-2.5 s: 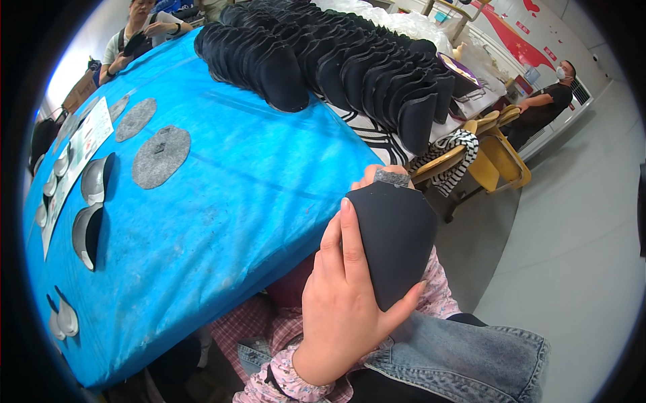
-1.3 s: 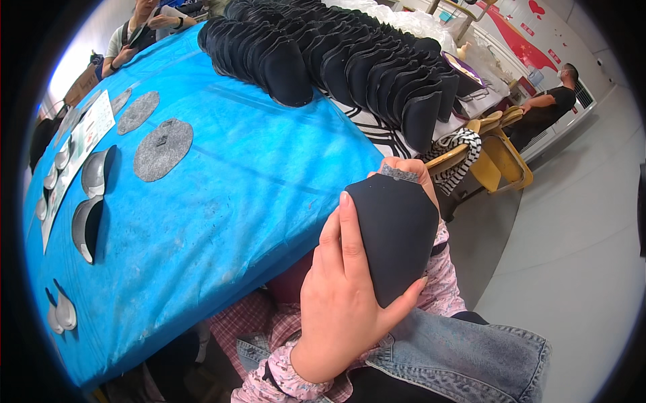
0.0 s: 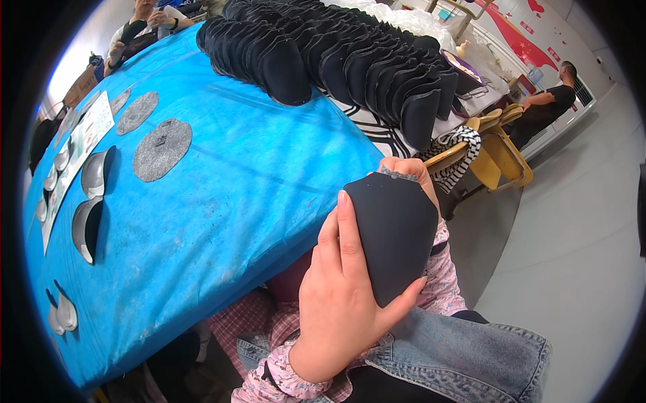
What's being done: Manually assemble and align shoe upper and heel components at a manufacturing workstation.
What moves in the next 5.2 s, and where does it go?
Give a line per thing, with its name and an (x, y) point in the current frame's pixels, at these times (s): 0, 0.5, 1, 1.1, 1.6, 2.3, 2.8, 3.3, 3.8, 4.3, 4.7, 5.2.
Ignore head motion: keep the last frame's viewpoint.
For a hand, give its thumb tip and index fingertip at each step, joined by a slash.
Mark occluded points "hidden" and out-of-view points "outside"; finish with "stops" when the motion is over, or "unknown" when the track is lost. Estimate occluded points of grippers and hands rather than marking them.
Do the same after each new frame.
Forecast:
black heel piece with grey felt insert: (394, 235) (394, 236) (395, 233) (394, 232) (236, 211) (215, 244) (215, 239) (201, 184) (190, 166) (182, 189) (191, 194) (186, 198)
right hand: (393, 189)/(393, 193) (394, 190)/(393, 194) (399, 191)/(400, 191) (402, 192)/(402, 190) (260, 200)/(268, 189) (198, 230)/(197, 221) (194, 229)/(196, 217) (168, 68)/(164, 68) (174, 74)/(149, 68) (157, 115)/(154, 98) (149, 155)/(150, 132) (226, 181)/(215, 148)

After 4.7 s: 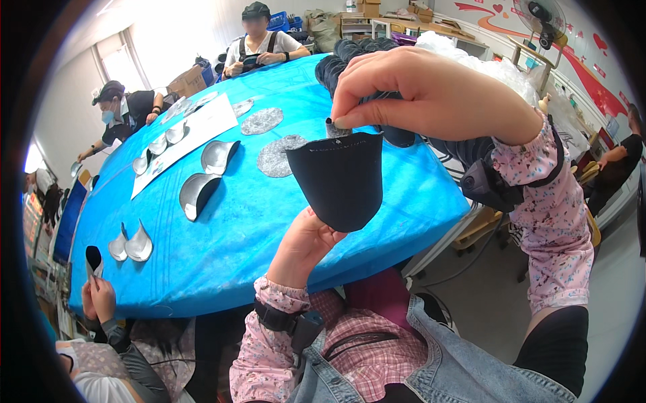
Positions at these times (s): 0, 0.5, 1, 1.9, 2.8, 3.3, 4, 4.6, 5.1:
black heel piece with grey felt insert: (339, 177) (328, 183) (353, 233) (358, 250) (364, 271) (375, 264) (379, 270) (381, 271) (381, 266)
left hand: (332, 207)/(339, 197) (312, 208)/(319, 196) (306, 249)/(291, 203) (320, 238)/(324, 230) (322, 241)/(323, 228) (345, 239)/(343, 222) (366, 249)/(364, 240) (377, 242)/(369, 232) (376, 233)/(374, 223)
right hand: (349, 124)/(339, 116) (374, 171)/(372, 146) (403, 250)/(395, 231) (389, 219)/(386, 216) (418, 234)/(407, 214) (395, 215)/(393, 200) (399, 224)/(406, 215) (377, 226)/(378, 214) (386, 213)/(371, 184)

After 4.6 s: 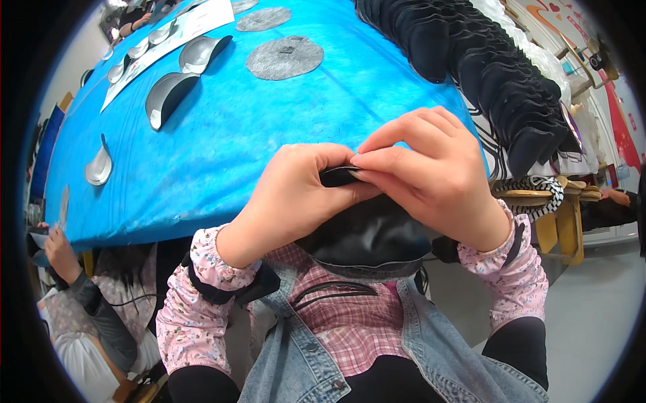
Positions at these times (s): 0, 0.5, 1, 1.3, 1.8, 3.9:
black heel piece with grey felt insert: (363, 227) (365, 222) (359, 210) (361, 216) (367, 228) (356, 111)
left hand: (366, 188)/(359, 172) (367, 177)/(367, 164) (351, 165)/(355, 140) (341, 163)/(347, 152) (347, 159)/(346, 156) (310, 112)/(300, 98)
right hand: (373, 172)/(379, 159) (388, 159)/(381, 119) (369, 179)/(373, 161) (365, 180)/(366, 167) (375, 185)/(366, 165) (374, 128)/(372, 103)

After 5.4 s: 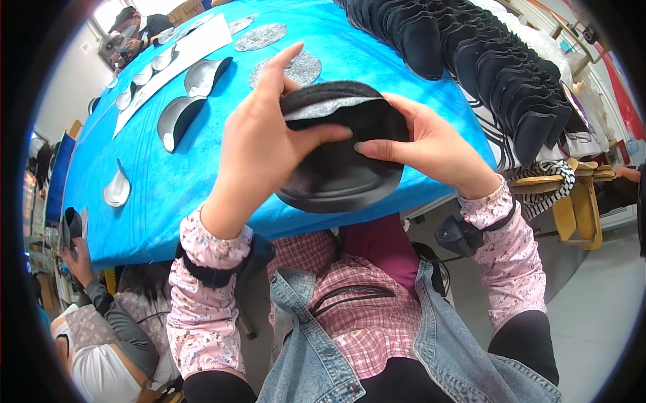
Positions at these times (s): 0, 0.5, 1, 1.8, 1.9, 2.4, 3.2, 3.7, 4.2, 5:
black heel piece with grey felt insert: (343, 149) (353, 157) (357, 189) (337, 210) (332, 213) (348, 229) (291, 147) (302, 147) (274, 148) (365, 183)
left hand: (339, 130)/(300, 47) (337, 132)/(316, 91) (338, 135)/(330, 133) (299, 138)/(314, 152) (306, 144)/(312, 158) (274, 161)/(322, 163) (230, 160)/(276, 121) (245, 164)/(289, 132) (223, 166)/(251, 123) (298, 154)/(345, 124)
right hand: (364, 150)/(350, 106) (364, 146)/(355, 110) (370, 143)/(359, 130) (385, 166)/(380, 178) (373, 188)/(366, 191) (375, 186)/(388, 199) (319, 272)/(313, 188) (302, 293)/(304, 171) (369, 207)/(373, 158) (341, 141)/(338, 128)

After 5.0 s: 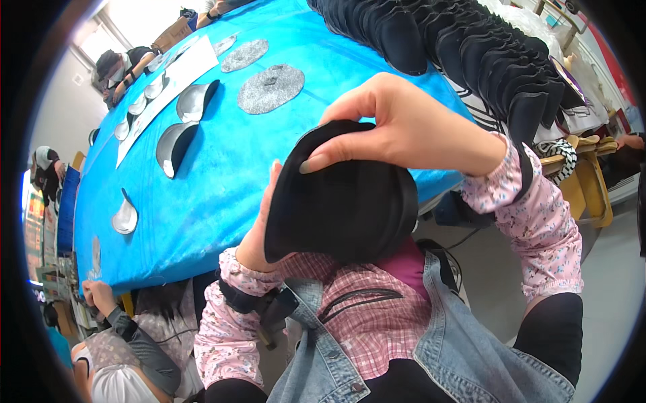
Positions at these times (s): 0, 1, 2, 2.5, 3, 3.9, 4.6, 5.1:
black heel piece with grey felt insert: (341, 196) (332, 148) (398, 151) (419, 29) (404, 44) (412, 53) stops
left hand: (281, 174)/(325, 138) (334, 98)/(326, 91) (372, 99)/(361, 95) (313, 109)/(320, 103) (318, 114)/(326, 110) (321, 123)/(330, 119) (308, 95)/(308, 83) (232, 90)/(213, 80)
right hand: (314, 159)/(315, 144) (346, 166)/(345, 148) (427, 159)/(409, 153) (438, 72)/(432, 34) (401, 75)/(426, 50) (418, 124)/(423, 121) (461, 105)/(454, 116) (451, 109)/(448, 122)

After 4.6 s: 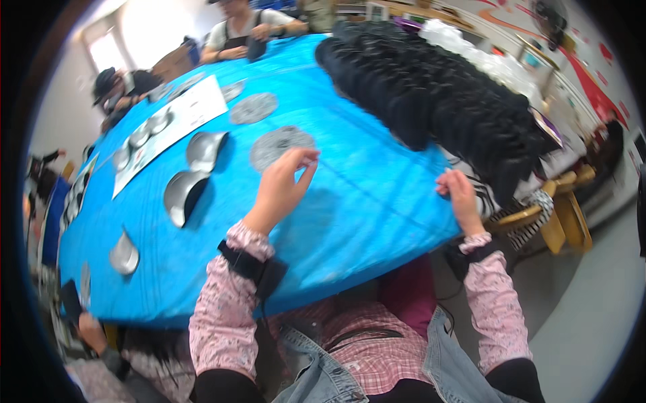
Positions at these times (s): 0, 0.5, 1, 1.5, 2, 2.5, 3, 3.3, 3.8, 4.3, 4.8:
curved black heel piece with shiny grey lining: (184, 195) (184, 195) (189, 189) (217, 166) (405, 170) (381, 200) (380, 205) (399, 196) (561, 158) (561, 158) (423, 195)
left hand: (315, 165)/(316, 153) (238, 148)/(220, 134) (198, 191)/(165, 162) (220, 180)/(192, 136) (338, 202)/(325, 162) (284, 191)/(316, 175) (285, 190)/(298, 173) (305, 193)/(308, 177) (303, 203)/(300, 172) (292, 216)/(285, 184) (341, 242)/(336, 173)
right hand: (448, 171)/(441, 180) (439, 174)/(436, 186) (429, 178)/(429, 188) (423, 184)/(423, 192) (373, 224)/(370, 177) (382, 197)/(354, 200) (365, 194)/(362, 191) (372, 177)/(368, 175) (596, 278)/(632, 277) (573, 299)/(598, 287) (373, 239)/(384, 166)

